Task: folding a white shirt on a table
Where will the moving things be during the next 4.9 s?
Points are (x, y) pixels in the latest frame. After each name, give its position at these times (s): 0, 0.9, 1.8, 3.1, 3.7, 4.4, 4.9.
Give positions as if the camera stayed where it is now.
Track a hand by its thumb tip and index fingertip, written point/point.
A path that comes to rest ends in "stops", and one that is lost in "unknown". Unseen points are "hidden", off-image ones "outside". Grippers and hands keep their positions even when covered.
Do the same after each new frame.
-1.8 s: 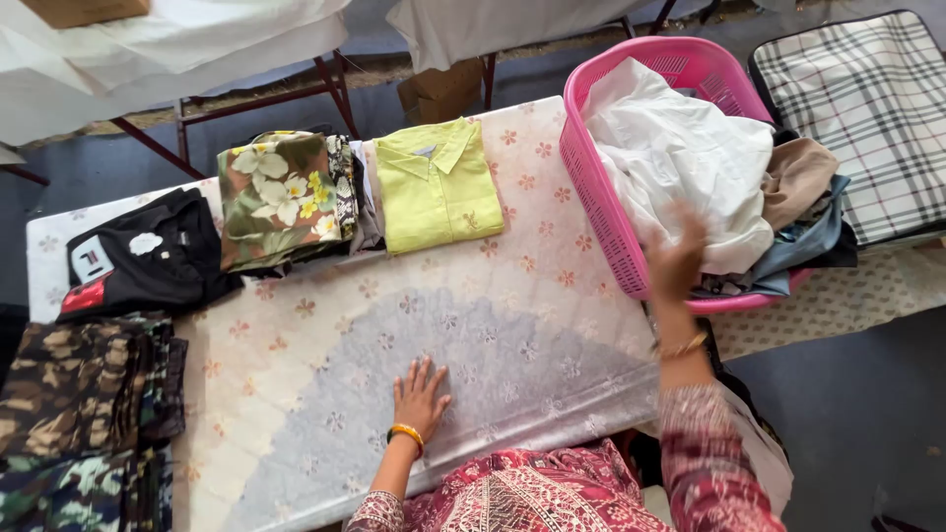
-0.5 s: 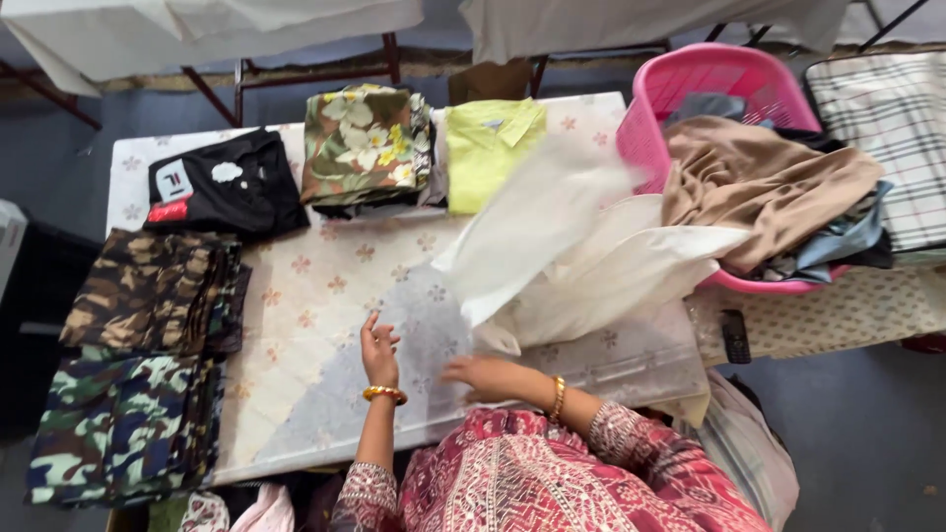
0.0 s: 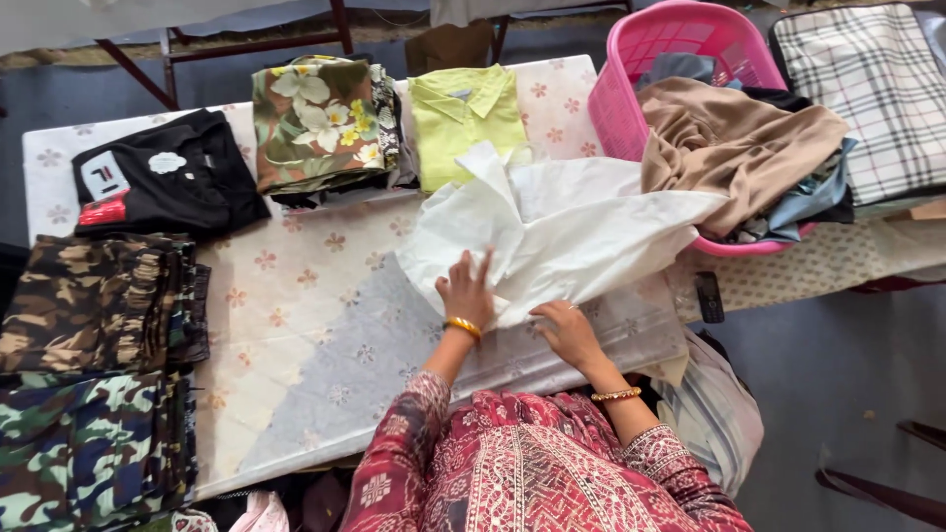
white long-sleeved shirt: (547, 233) (509, 257) (511, 266) (684, 251) (466, 267) (445, 283) (454, 283)
left hand: (483, 291)/(487, 247) (401, 322)/(401, 310) (340, 304)/(340, 302) (552, 367)/(578, 323) (363, 374)/(340, 335) (341, 378)/(311, 352) (329, 372)/(319, 351)
right hand: (535, 329)/(532, 316) (561, 307)/(565, 303) (609, 290)/(616, 275) unknown

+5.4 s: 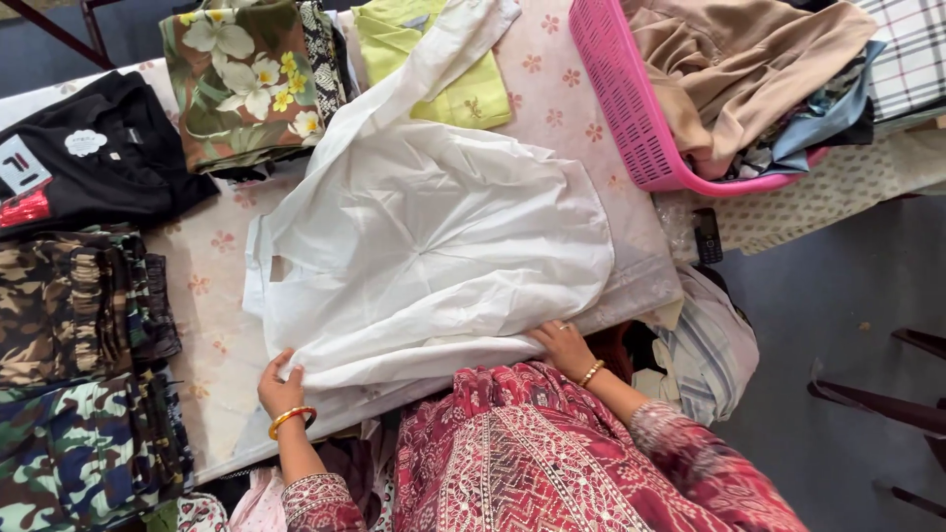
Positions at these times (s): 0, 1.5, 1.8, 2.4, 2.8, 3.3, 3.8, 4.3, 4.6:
white long-sleeved shirt: (436, 259) (442, 219) (443, 223) (462, 216) (470, 234) (478, 228) (456, 244) stops
left hand: (300, 367)/(288, 348) (312, 284)/(303, 277) (302, 289)/(300, 288) (329, 320)/(334, 311) (365, 334)/(361, 331) (336, 261)/(313, 253) (342, 277)/(327, 261) (397, 294)/(382, 283) (380, 289)/(366, 274)
right hand: (538, 355)/(530, 331) (565, 218)/(586, 175) (554, 239)/(567, 219) (630, 205)/(636, 195) (614, 242)/(621, 232) (516, 295)/(508, 263) (501, 301)/(494, 268) (549, 249)/(550, 229) (540, 228)/(541, 213)

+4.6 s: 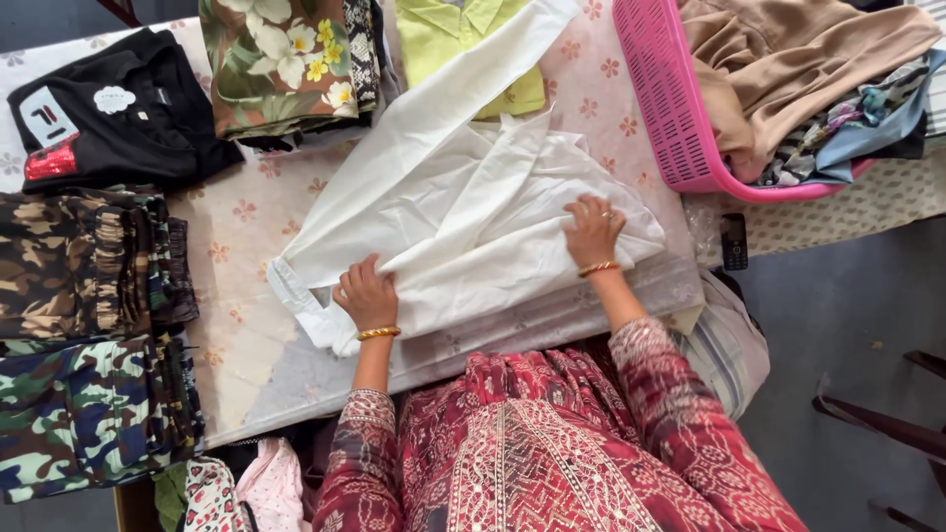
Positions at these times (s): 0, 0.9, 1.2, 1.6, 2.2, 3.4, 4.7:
left hand: (390, 275)/(377, 259) (440, 302)/(427, 271) (448, 304)/(435, 273) (376, 315)/(347, 291) (376, 313)/(349, 288) (352, 325)/(341, 319) (431, 310)/(405, 278)
right hand: (560, 227)/(563, 212) (567, 265)/(577, 232) (516, 288)/(510, 257) (534, 185)/(514, 157) (556, 161)/(548, 147) (624, 259)/(615, 260) (545, 262)/(547, 229)

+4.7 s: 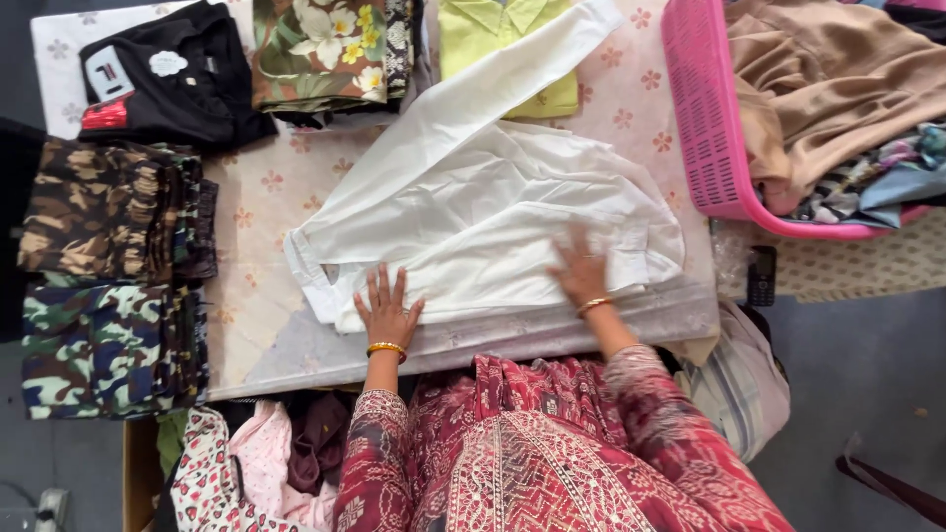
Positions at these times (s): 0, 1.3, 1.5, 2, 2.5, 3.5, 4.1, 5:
white long-sleeved shirt: (485, 233) (465, 237) (463, 231) (453, 223) (450, 216) (433, 207) (443, 238) (448, 246)
left hand: (425, 303)/(404, 268) (338, 296)/(296, 268) (407, 231)/(397, 198) (343, 176)/(338, 173) (305, 185)/(302, 182) (294, 183)/(290, 183) (320, 251)/(318, 247) (540, 262)/(558, 227)
right hand: (543, 270)/(548, 237) (547, 255)/(548, 240) (548, 165)/(565, 144) (532, 183)/(546, 164) (557, 113)/(558, 93) (526, 116)/(527, 107) (581, 208)/(577, 197) (611, 235)/(642, 207)

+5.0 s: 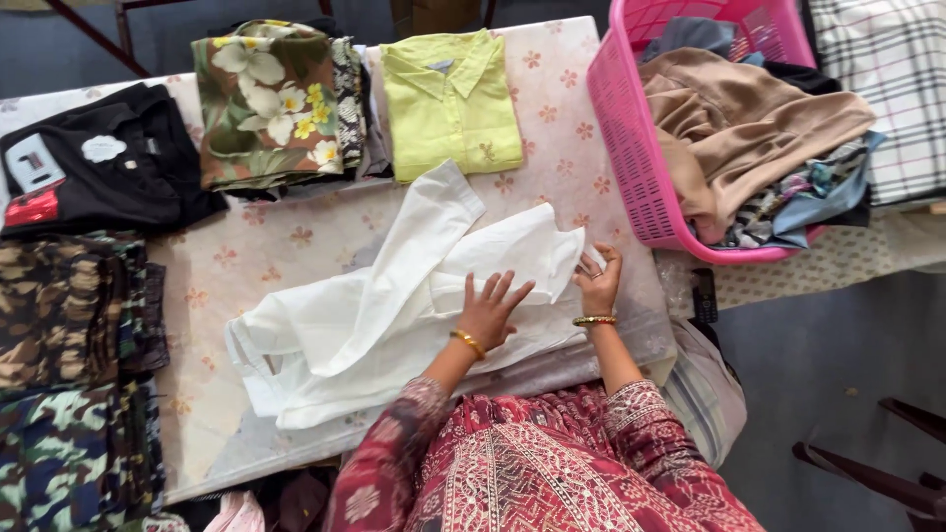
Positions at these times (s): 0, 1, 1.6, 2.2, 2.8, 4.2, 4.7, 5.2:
white long-sleeved shirt: (421, 307) (422, 301) (428, 303) (433, 298) (426, 304) (430, 316) (420, 329) (433, 341)
left hand: (512, 315)/(525, 281) (532, 314)/(536, 306) (537, 281)/(546, 279) (547, 284)/(553, 282) (546, 316)/(555, 303) (341, 344)/(330, 328) (360, 339)/(330, 301) (296, 339)/(261, 326)
right hand: (575, 274)/(599, 246) (558, 229)/(543, 233) (586, 223)/(553, 221) (583, 220)/(553, 217) (598, 222)/(585, 221) (469, 278)/(452, 248) (495, 327)/(487, 316) (535, 250)/(544, 233)

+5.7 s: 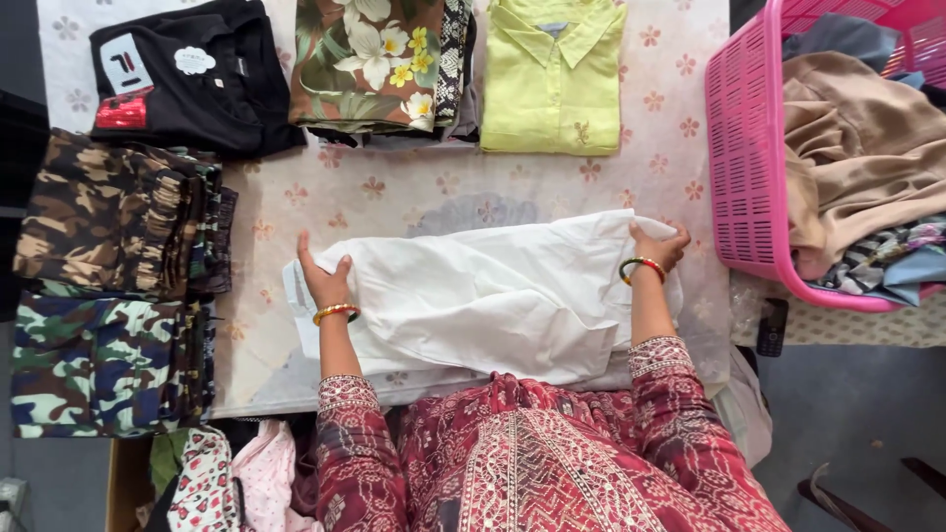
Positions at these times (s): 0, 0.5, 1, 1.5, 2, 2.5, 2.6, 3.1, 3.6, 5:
white long-sleeved shirt: (485, 299) (487, 296) (490, 297) (490, 293) (497, 291) (491, 290) (491, 289) (494, 291) (494, 290) (475, 275)
left hand: (348, 257)/(301, 234) (345, 267)/(328, 239) (333, 257)/(321, 236) (345, 261)/(329, 230) (367, 275)/(320, 237) (354, 280)/(332, 244) (356, 279)/(337, 245) (448, 262)/(437, 227) (380, 264)/(355, 234) (563, 311)/(584, 278)
right hand: (630, 227)/(679, 226) (618, 230)/(661, 222) (648, 228)/(674, 217) (636, 227)/(657, 213) (615, 268)/(653, 237) (599, 299)/(621, 271) (610, 292)/(634, 266) (524, 264)/(531, 229) (612, 249)/(635, 218) (615, 337)/(625, 321)

